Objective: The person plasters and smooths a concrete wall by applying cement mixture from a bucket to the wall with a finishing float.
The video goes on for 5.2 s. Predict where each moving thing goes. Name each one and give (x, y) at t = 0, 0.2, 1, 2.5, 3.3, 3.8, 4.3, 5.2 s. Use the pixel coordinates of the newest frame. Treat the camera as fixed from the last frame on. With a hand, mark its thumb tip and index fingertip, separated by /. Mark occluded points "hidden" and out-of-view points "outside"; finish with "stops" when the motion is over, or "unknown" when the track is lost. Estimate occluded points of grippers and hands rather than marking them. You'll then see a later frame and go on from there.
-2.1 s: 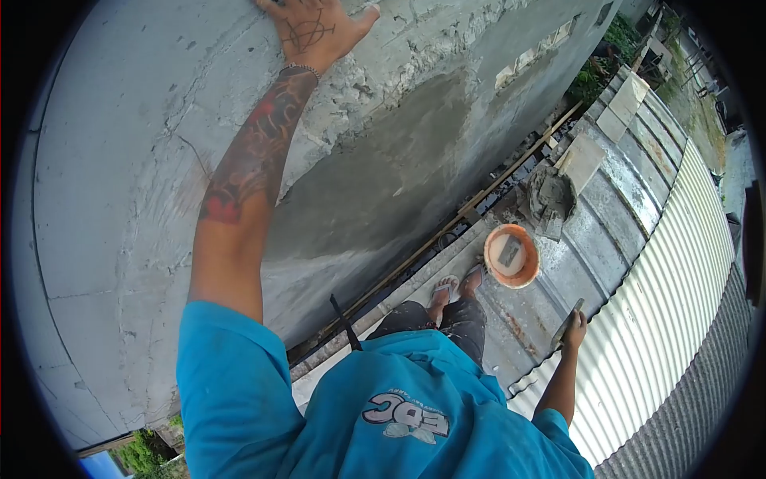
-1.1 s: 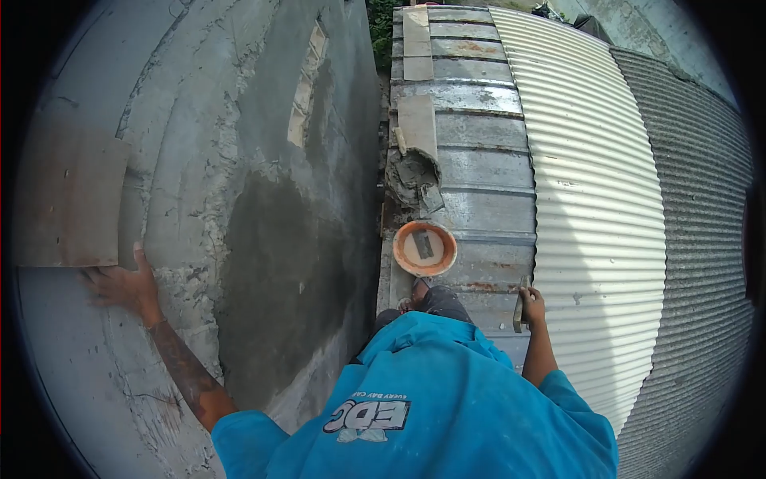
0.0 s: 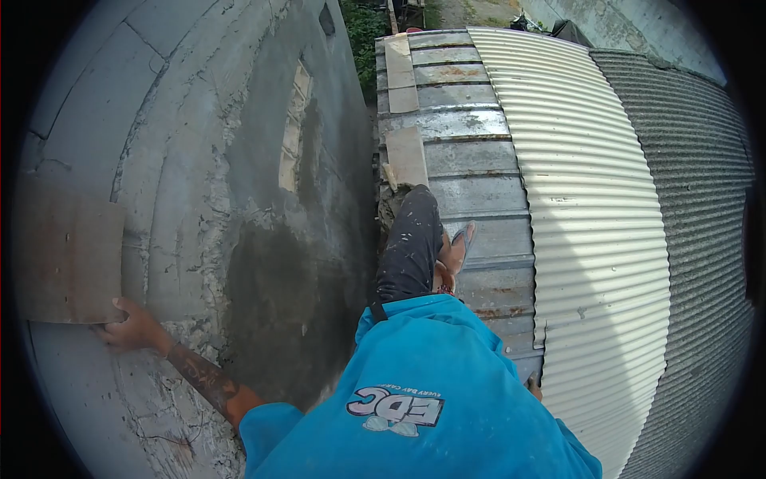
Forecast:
dark rectangular finishing float: hidden hidden (557, 258) (508, 72) (483, 68) (455, 30) (444, 20) (427, 14)
left hand: (114, 293)/(97, 317) (110, 282)/(96, 321) (112, 242)/(109, 290) (178, 95)/(160, 102) (186, 78)/(167, 89) outside outside (285, 12)/(275, 7)
right hand: (529, 373)/(524, 378) (523, 378)/(518, 383) (565, 240)/(562, 247) (509, 81)/(522, 82) (483, 71)/(493, 77) (458, 37)/(468, 42) (448, 28)/(457, 33) (426, 23)/(435, 30)

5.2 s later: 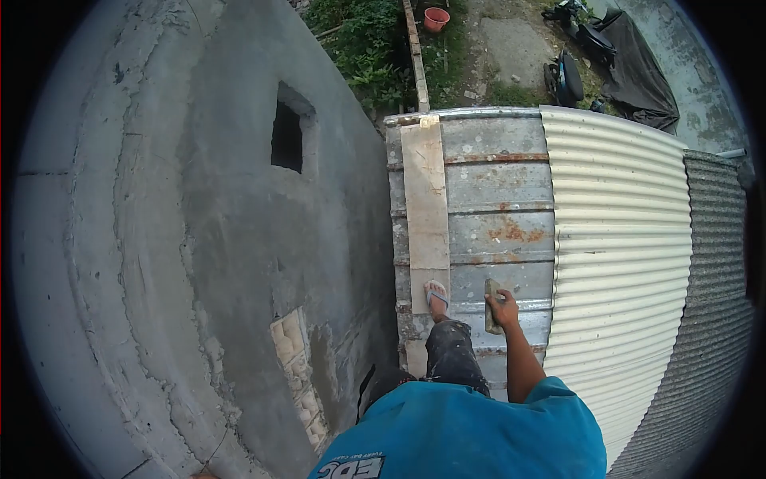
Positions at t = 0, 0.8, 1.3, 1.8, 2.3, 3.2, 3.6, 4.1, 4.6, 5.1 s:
dark rectangular finishing float: (492, 307) (486, 275) (490, 208) (485, 201) stops
left hand: (237, 420)/(225, 441) (200, 309)/(166, 319) (143, 249)/(116, 262) (139, 247)/(112, 264) (142, 252)/(116, 275) (110, 236)/(90, 273) (111, 239)/(91, 275) (111, 241)/(92, 275) (111, 242)/(93, 274) (114, 242)/(95, 270)
right hand: (486, 297)/(499, 292) (478, 265)/(491, 260) (482, 220)/(498, 208) (460, 106)/(448, 116) (487, 147)/(492, 142) outside/(296, 5) (226, 77)/(226, 82) (106, 145)/(101, 116) (109, 144)/(109, 116) (120, 143)/(122, 113)

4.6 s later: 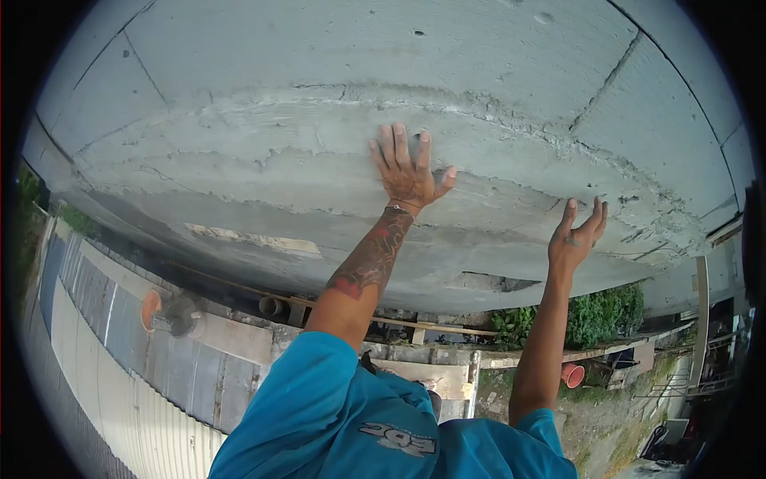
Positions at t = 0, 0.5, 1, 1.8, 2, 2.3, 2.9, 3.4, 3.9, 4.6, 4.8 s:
dark rectangular finishing float: (389, 440) (389, 440) (389, 440) (389, 440) (389, 440) (389, 440) (389, 440) (389, 440) (389, 440) (377, 425) (372, 422)
right hand: (566, 199)/(594, 197) (557, 199)/(585, 197) (470, 381)/(477, 384) (459, 429)/(457, 430) (435, 450)/(430, 452) (440, 454)/(435, 455) (443, 449)/(437, 450) (438, 449)/(434, 450) (408, 452)/(404, 454) (376, 426)/(380, 432) (374, 424)/(373, 427)

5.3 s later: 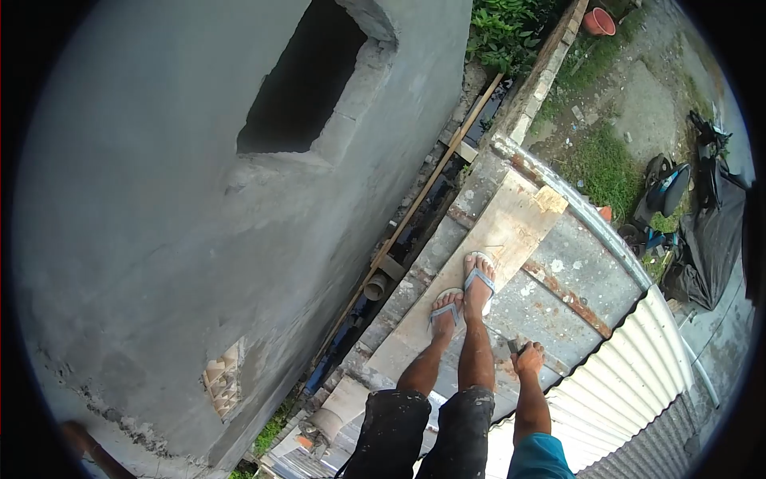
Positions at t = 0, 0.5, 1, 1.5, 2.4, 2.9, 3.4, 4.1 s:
dark rectangular finishing float: (517, 350) (508, 306) (486, 304) (540, 357) (575, 466) (572, 468) (564, 469) (575, 450)
left hand: (235, 439)/(190, 443) (103, 428)/(97, 449) unknown
right hand: (515, 355)/(529, 346) (511, 308)/(522, 298) (489, 296)/(502, 285) (551, 350)/(569, 334) (585, 470)/(601, 459) (582, 472)/(597, 464) (571, 475)/(589, 461) (586, 454)/(600, 445)

